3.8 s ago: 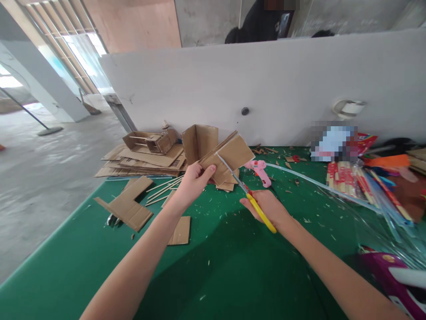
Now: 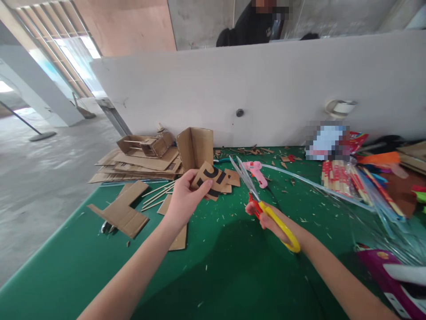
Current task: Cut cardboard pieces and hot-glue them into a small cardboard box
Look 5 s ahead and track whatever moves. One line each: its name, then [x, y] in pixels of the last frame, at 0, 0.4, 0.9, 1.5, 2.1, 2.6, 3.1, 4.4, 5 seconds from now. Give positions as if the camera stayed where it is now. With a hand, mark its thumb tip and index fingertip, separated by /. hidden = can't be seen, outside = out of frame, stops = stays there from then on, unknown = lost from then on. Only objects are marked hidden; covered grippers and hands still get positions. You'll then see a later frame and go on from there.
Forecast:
red and yellow handled scissors: [258, 201] [255, 205] [253, 206] [251, 209] [252, 209] [264, 197] [263, 197] [260, 200] [240, 215]
cardboard square with black print: [210, 180] [217, 176] [217, 177] [216, 178] [213, 180] [218, 187] [225, 182] [227, 185] [224, 192]
left hand: [213, 180]/[210, 176] [220, 175]/[219, 170] [221, 176]/[220, 173] [220, 176]/[218, 175] [217, 180]/[216, 179] [224, 199]/[221, 190] [232, 190]/[232, 181] [233, 187]/[231, 185] [156, 203]/[150, 188]
right hand: [256, 215]/[247, 212] [255, 220]/[248, 218] [249, 215]/[256, 222] [244, 217]/[259, 229] [244, 216]/[260, 229] [258, 202]/[260, 219] [259, 201]/[260, 220] [254, 207]/[260, 225] [238, 225]/[255, 231]

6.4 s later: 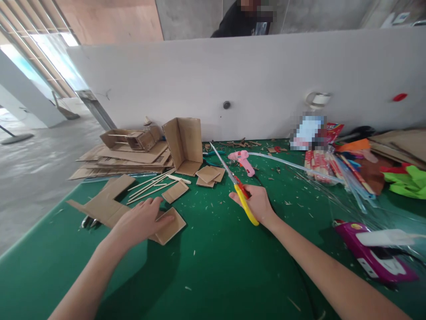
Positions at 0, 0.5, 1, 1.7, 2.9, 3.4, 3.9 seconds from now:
red and yellow handled scissors: [236, 184] [236, 182] [232, 187] [233, 186] [314, 84] [305, 90] [229, 139]
plain cardboard piece: [175, 192] [185, 181] [198, 169] [210, 170] [212, 174] [213, 175] hidden
plain cardboard square: [170, 228] [201, 190] [206, 182] [206, 182] hidden hidden hidden
plain cardboard square: [165, 222] [200, 182] hidden hidden hidden hidden hidden
left hand: [172, 214]/[163, 211] [201, 176]/[199, 175] [200, 169]/[197, 164] [166, 182]/[162, 173] [214, 185]/[214, 169] [223, 187]/[222, 171] [222, 163]/[224, 164]
right hand: [230, 194]/[244, 201] [230, 195]/[244, 201] [230, 199]/[246, 203] [230, 196]/[242, 200] [322, 121]/[328, 94] [294, 129]/[306, 117] [229, 166]/[235, 156]

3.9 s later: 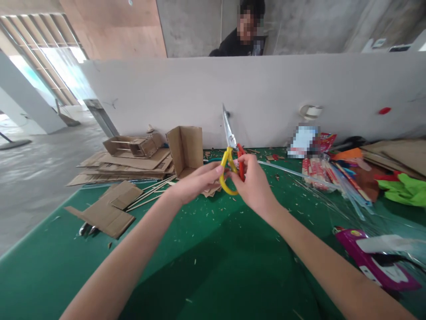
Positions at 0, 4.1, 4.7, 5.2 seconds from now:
red and yellow handled scissors: [232, 146] [158, 205] stops
large notched cardboard sheet: [104, 212] [104, 212] [104, 212] [92, 197]
right hand: [231, 171]/[237, 162] [224, 230]/[220, 215] stops

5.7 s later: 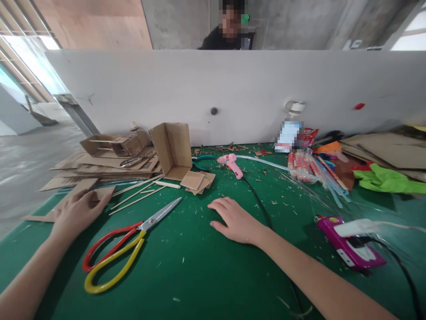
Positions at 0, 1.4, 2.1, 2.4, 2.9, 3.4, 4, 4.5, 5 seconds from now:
pink hot glue gun: [230, 161] [230, 161] [230, 161] [230, 161] [229, 162] [240, 165] [236, 182] [224, 192] [219, 196]
plain cardboard piece: [192, 180] [189, 188] [193, 207] stops
plain cardboard square: hidden hidden [200, 180] [192, 178] [196, 170] [191, 182] [195, 194] [179, 203] [181, 205]
left hand: [108, 193]/[98, 196] [156, 195]/[165, 184] [194, 194]/[198, 191] [191, 186]/[190, 181] [186, 172]/[192, 170] [181, 176]/[179, 187] [190, 196]/[191, 194] [180, 191]/[185, 196] [184, 193]/[186, 200]
right hand: [211, 223]/[207, 210] [192, 203]/[193, 186] [209, 195]/[203, 188] [223, 181]/[236, 191] [234, 173]/[232, 167] [232, 175]/[232, 171] [232, 185]/[229, 194] [220, 194]/[220, 206] [214, 201]/[219, 210]

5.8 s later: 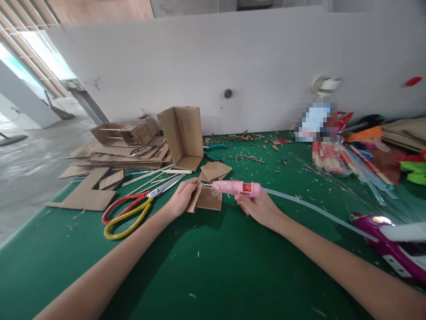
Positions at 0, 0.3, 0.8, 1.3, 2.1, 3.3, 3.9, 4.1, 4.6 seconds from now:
pink hot glue gun: [238, 188] [236, 193] stops
right hand: [234, 193]/[239, 205] [231, 199]/[237, 209] [231, 200]/[241, 210] [231, 200]/[238, 210] [230, 203]/[233, 209] [230, 204]/[235, 211] [229, 209]/[228, 210] [230, 207]/[229, 209] [231, 204]/[237, 212]

